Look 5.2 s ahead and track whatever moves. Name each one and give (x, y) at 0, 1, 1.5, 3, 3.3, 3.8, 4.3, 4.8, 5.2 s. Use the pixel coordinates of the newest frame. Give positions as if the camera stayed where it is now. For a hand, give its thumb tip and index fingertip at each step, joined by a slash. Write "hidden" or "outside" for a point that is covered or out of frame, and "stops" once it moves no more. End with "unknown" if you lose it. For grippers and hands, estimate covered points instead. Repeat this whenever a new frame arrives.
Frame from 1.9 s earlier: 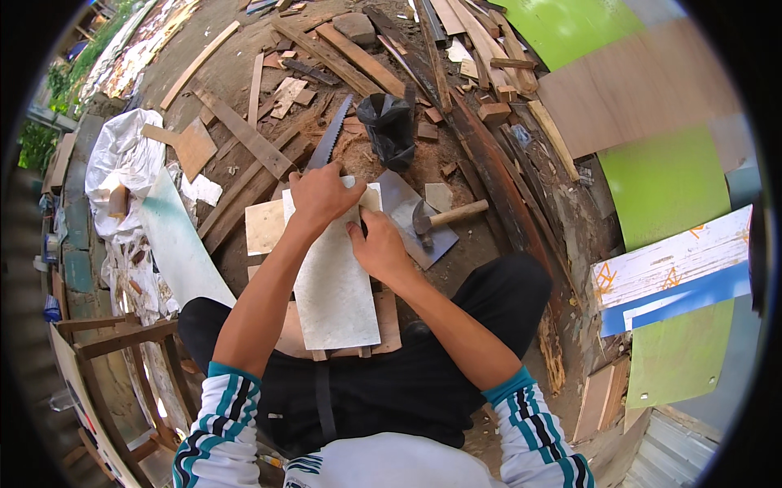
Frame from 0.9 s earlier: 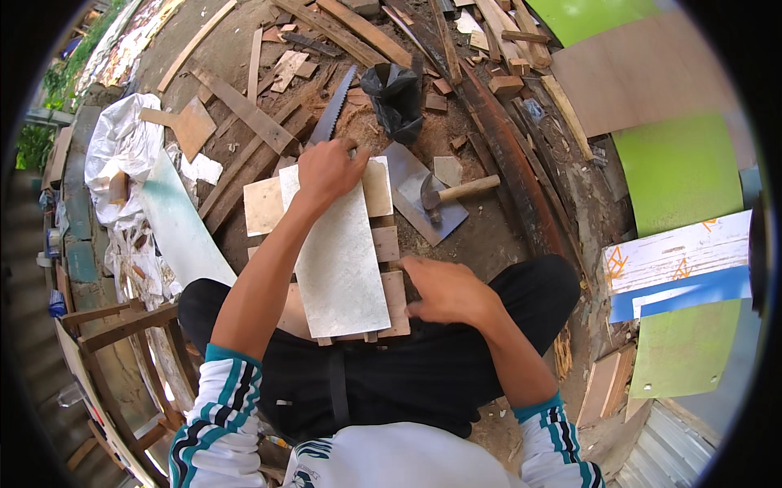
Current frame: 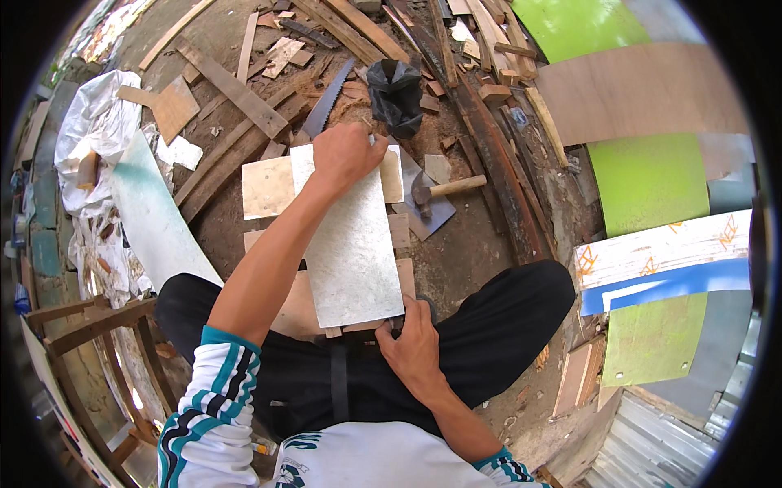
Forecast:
left hand: (383, 141)/(363, 144) (319, 129)/(308, 113) (304, 153)/(308, 140) (314, 146)/(316, 144) (305, 163)/(294, 135) (352, 310)/(306, 256) (350, 321)/(304, 259) (310, 145)/(309, 136) (313, 141)/(309, 146)
right hand: (388, 324)/(402, 296) (388, 290)/(401, 269) (372, 159)/(384, 146) (377, 158)/(382, 144) (376, 156)/(381, 142) (378, 155)/(383, 141) (380, 156)/(385, 141) (376, 157)/(382, 140) (374, 147)/(375, 134)

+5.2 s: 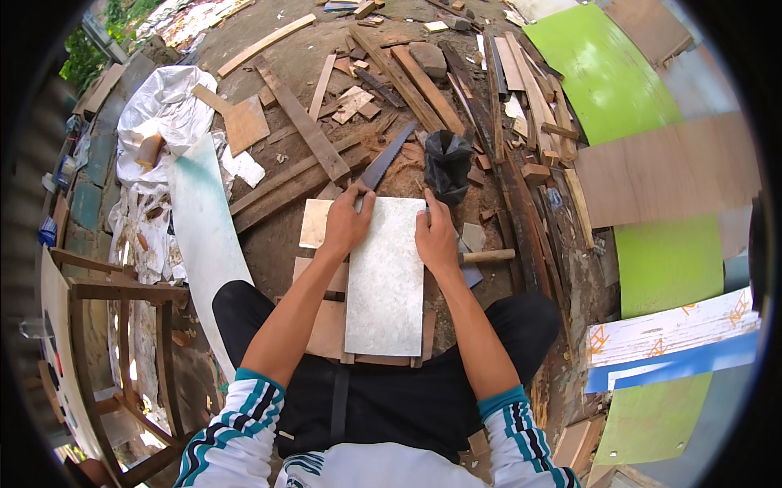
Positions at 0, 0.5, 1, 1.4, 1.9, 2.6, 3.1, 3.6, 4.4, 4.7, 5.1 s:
black plastic bag: (447, 165) (447, 165) (447, 165) (447, 165) (447, 165) (459, 162) (456, 287) (453, 304) stops
left hand: (373, 193)/(368, 196) (379, 191)/(368, 195) (379, 194)/(374, 183) (413, 227)/(410, 191) (414, 230)/(409, 197) (418, 232)/(416, 199) (418, 229)/(415, 197) (416, 226)/(411, 194) (422, 236)/(411, 195) stops
right hand: (423, 209)/(426, 198) (417, 197)/(418, 197) (416, 197)/(416, 195) (416, 197)/(415, 194) (449, 183)/(444, 182) (442, 190)/(450, 186) (457, 324)/(459, 320) (445, 303)/(445, 298) (436, 301)/(439, 299) (436, 301)/(437, 299) (451, 320)/(448, 316)

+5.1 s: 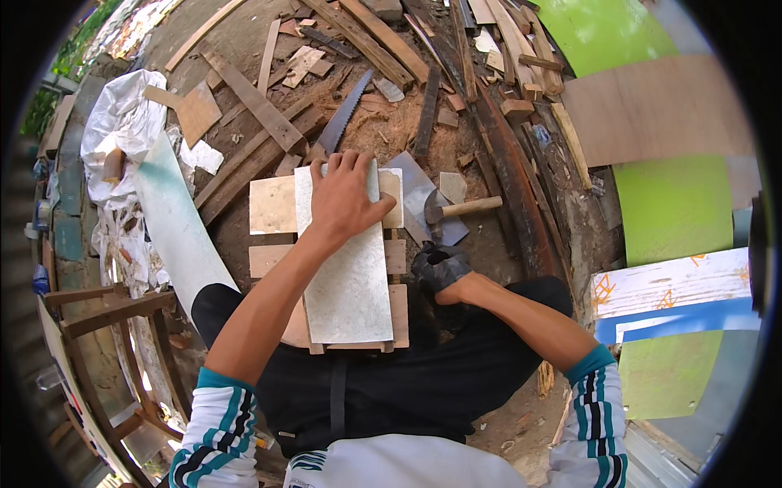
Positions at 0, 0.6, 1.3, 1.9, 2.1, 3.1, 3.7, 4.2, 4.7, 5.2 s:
claw hammer with wooden handle: (456, 210) (456, 210) (456, 210) (456, 210) (460, 206) (454, 207) (454, 212) (448, 214) (453, 149) (421, 163)
small nail: hidden hidden (379, 163) (354, 160) (354, 158) hidden hidden hidden (373, 165) (378, 162)
left hand: (385, 199)/(367, 155) (389, 195)/(372, 152) (378, 174)/(374, 161) (360, 159)/(357, 159) (365, 162)/(360, 159) (367, 169)/(367, 161) (366, 168)/(367, 162) (365, 169)/(364, 161) (371, 169)/(370, 161) (377, 170)/(374, 160)
right hand: (436, 285)/(433, 280) (433, 268)/(442, 273) (386, 168)/(385, 157) (414, 155)/(415, 138) (451, 199)/(455, 188) (444, 210)/(445, 206) (443, 213)/(446, 208) (439, 221)/(440, 217) (447, 167)/(457, 152) (410, 175)/(427, 155)

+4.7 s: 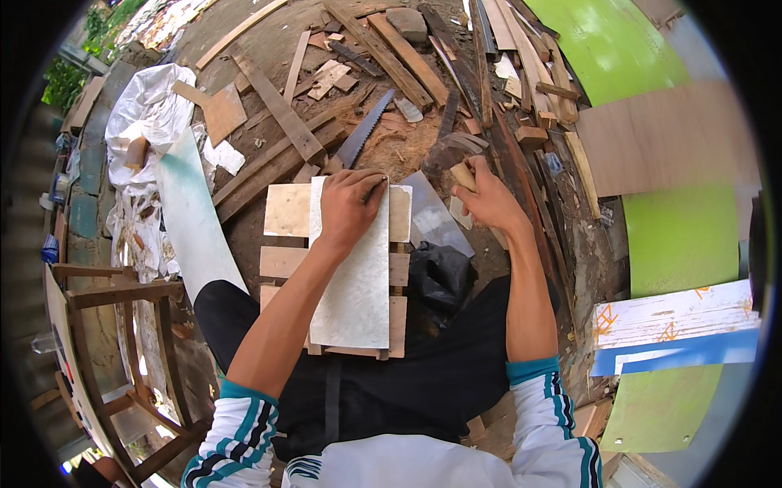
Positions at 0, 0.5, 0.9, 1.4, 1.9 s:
claw hammer with wooden handle: (462, 171) (413, 186) (405, 190) (409, 190) (404, 194)
right hand: (455, 188)/(466, 175) (417, 192)/(435, 175) (412, 192)/(431, 171) stops

